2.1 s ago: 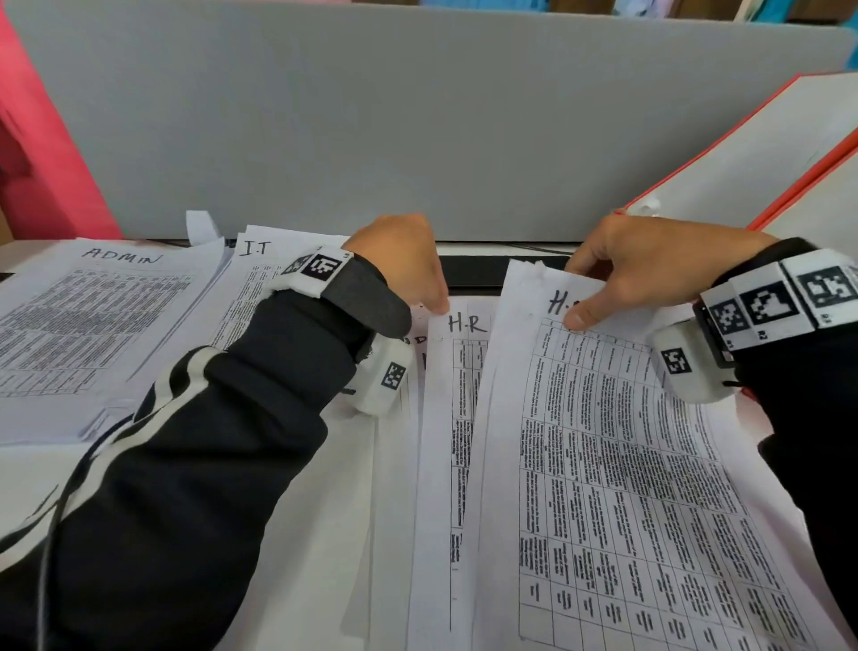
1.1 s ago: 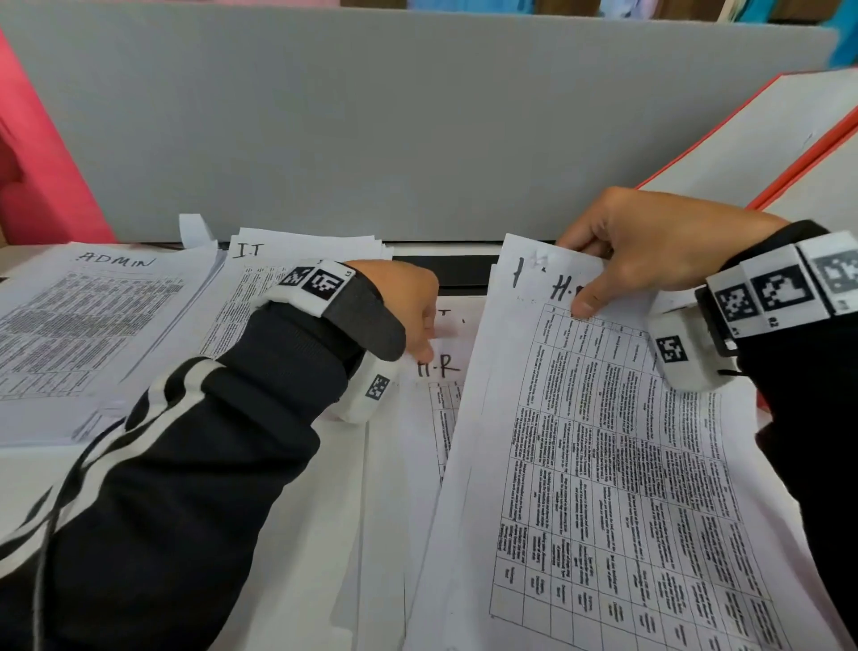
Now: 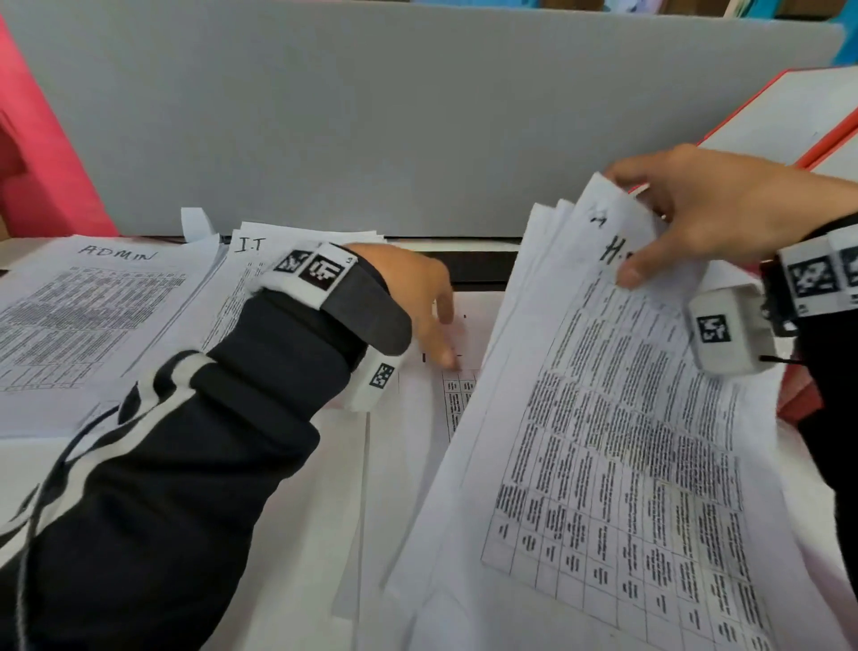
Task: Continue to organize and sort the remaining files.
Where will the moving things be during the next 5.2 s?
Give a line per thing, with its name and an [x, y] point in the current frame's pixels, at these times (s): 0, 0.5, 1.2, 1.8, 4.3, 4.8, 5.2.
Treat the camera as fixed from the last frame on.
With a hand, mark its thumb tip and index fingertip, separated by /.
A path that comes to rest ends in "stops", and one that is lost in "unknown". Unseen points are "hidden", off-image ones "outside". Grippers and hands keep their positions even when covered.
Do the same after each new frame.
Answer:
bundle of printed sheets marked H.R: [617, 436] [619, 441] [602, 473] [641, 460] hidden hidden [579, 262]
left hand: [457, 357]/[444, 323] [440, 332]/[427, 307] [487, 262]/[487, 267] [430, 375]/[431, 327] unknown
right hand: [620, 289]/[589, 234] [609, 292]/[589, 265] [549, 324]/[541, 298] [620, 305]/[603, 274] unknown

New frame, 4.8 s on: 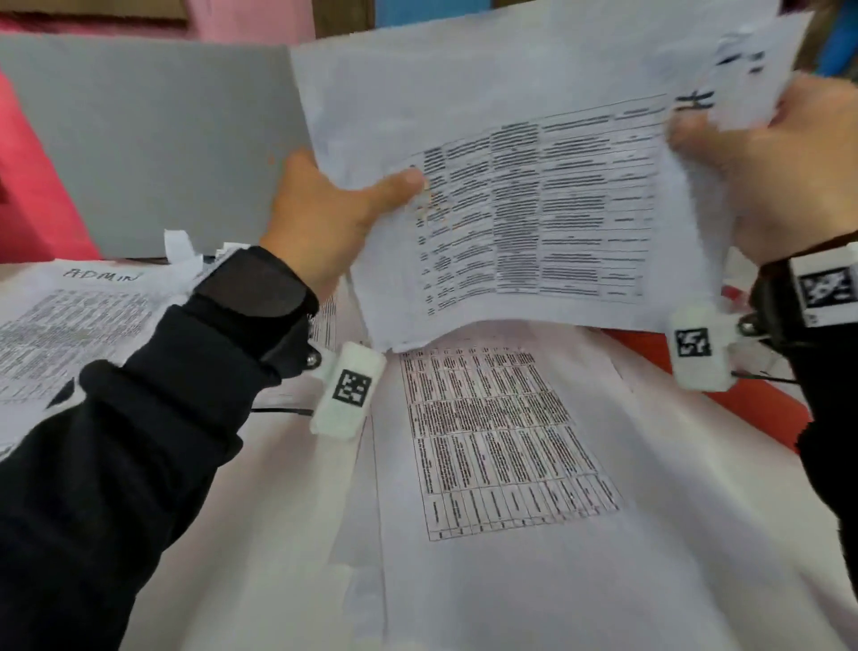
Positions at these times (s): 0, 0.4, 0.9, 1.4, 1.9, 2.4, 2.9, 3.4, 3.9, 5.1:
bundle of printed sheets marked H.R: hidden [519, 265] [522, 256] [540, 171] [506, 125] [477, 188] [312, 176] outside outside outside

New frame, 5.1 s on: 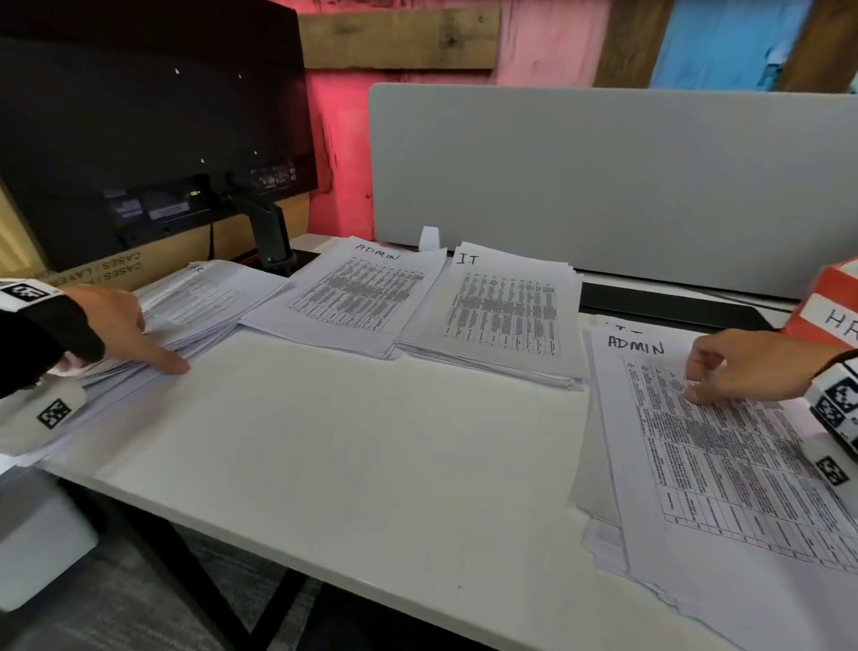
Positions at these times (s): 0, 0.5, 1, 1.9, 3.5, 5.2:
bundle of printed sheets marked H.R: [154, 322] [225, 309] [225, 309] hidden hidden hidden
bundle of printed sheets marked ADMIN: [724, 443] [724, 443] [734, 454] outside outside hidden
right hand: [683, 398]/[693, 384] [673, 383]/[668, 336] [670, 356]/[680, 343] outside outside unknown

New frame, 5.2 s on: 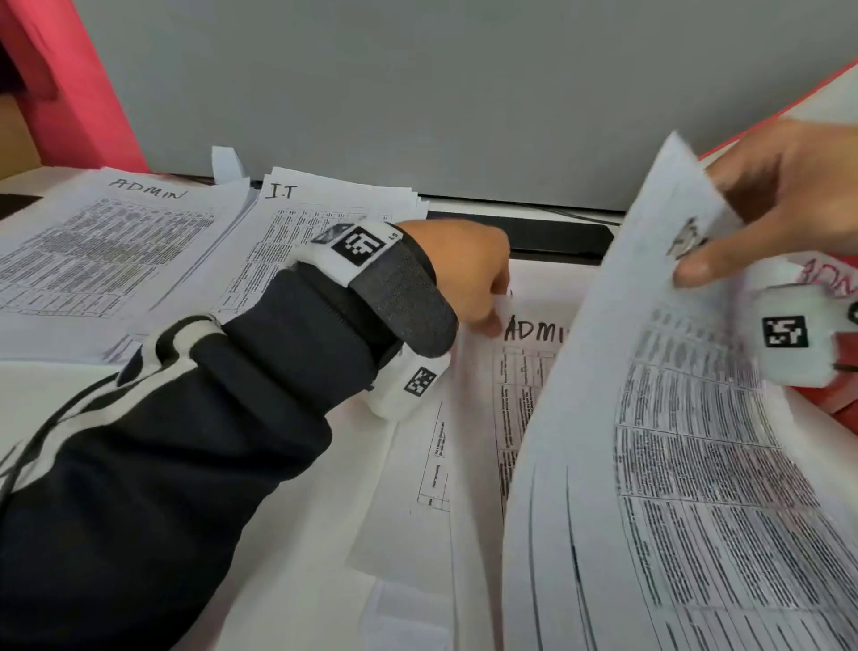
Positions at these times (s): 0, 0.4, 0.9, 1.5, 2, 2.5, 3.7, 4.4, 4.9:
bundle of printed sheets marked ADMIN: hidden [693, 455] [689, 447] [694, 447] [687, 451] hidden [671, 464] [682, 457] [672, 465]

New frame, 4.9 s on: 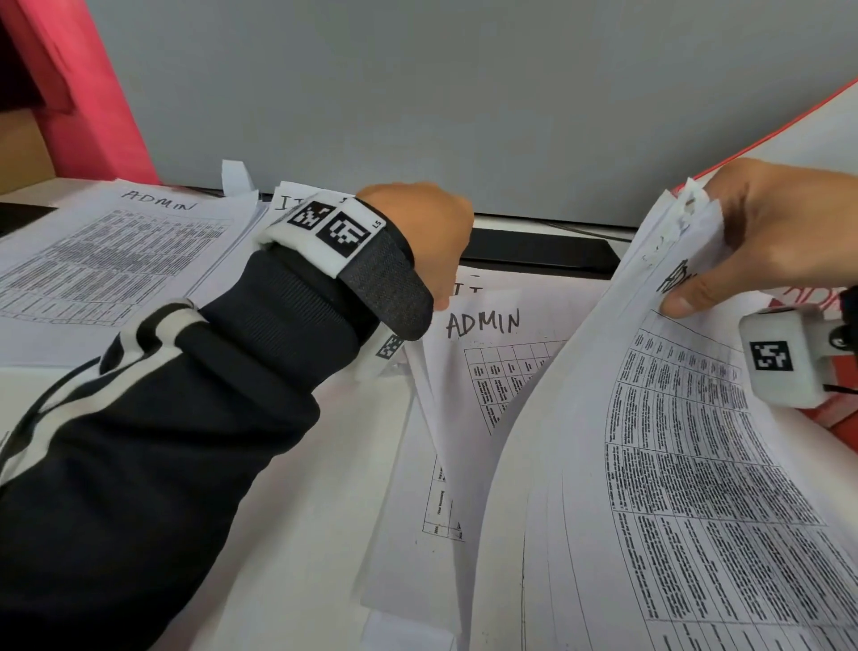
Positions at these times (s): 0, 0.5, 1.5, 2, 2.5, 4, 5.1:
bundle of printed sheets marked ADMIN: [670, 477] [669, 485] [665, 481] [670, 492] hidden [722, 182] hidden
left hand: [445, 298]/[439, 280] [574, 283]/[547, 271] [451, 301]/[426, 297] [578, 231]/[521, 259] [494, 339]/[478, 294] [541, 70]/[537, 66] [588, 137]/[565, 124]
right hand: [669, 312]/[641, 290] [630, 323]/[603, 302] [663, 323]/[632, 292] [698, 309]/[616, 280] unknown

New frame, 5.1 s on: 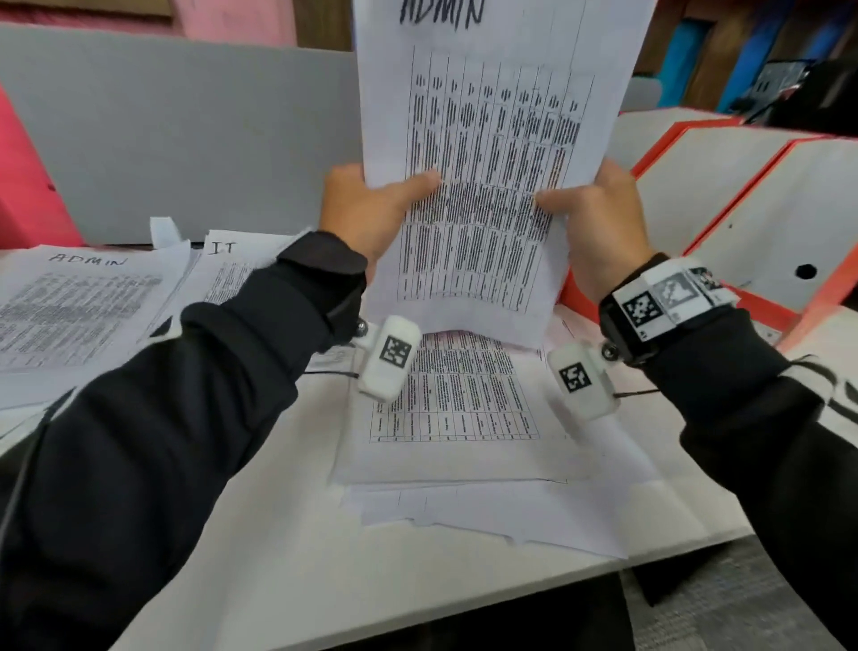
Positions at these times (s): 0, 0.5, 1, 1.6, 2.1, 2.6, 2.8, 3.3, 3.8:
bundle of printed sheets marked ADMIN: [485, 188] [468, 187] [81, 224] [35, 302] [43, 319] [43, 311] stops
bundle of printed sheets marked I.T: [456, 396] [456, 396] [456, 396] [456, 396] [456, 396] [456, 396] [456, 396] [488, 397] [565, 431]
left hand: [437, 179]/[423, 173] [431, 206]/[410, 214] [49, 227]/outside [5, 309]/outside [35, 300]/outside [246, 292]/[230, 275] [377, 392]/[384, 347] [424, 456]/[439, 393] [416, 330]/[395, 297]
right hand: [542, 206]/[541, 160] [519, 241]/[511, 193] [491, 378]/[486, 359] [487, 379]/[472, 350] [491, 376]/[486, 359] [429, 323]/[430, 295] [425, 332]/[421, 286] [433, 316]/[457, 304] [504, 335]/[520, 320]

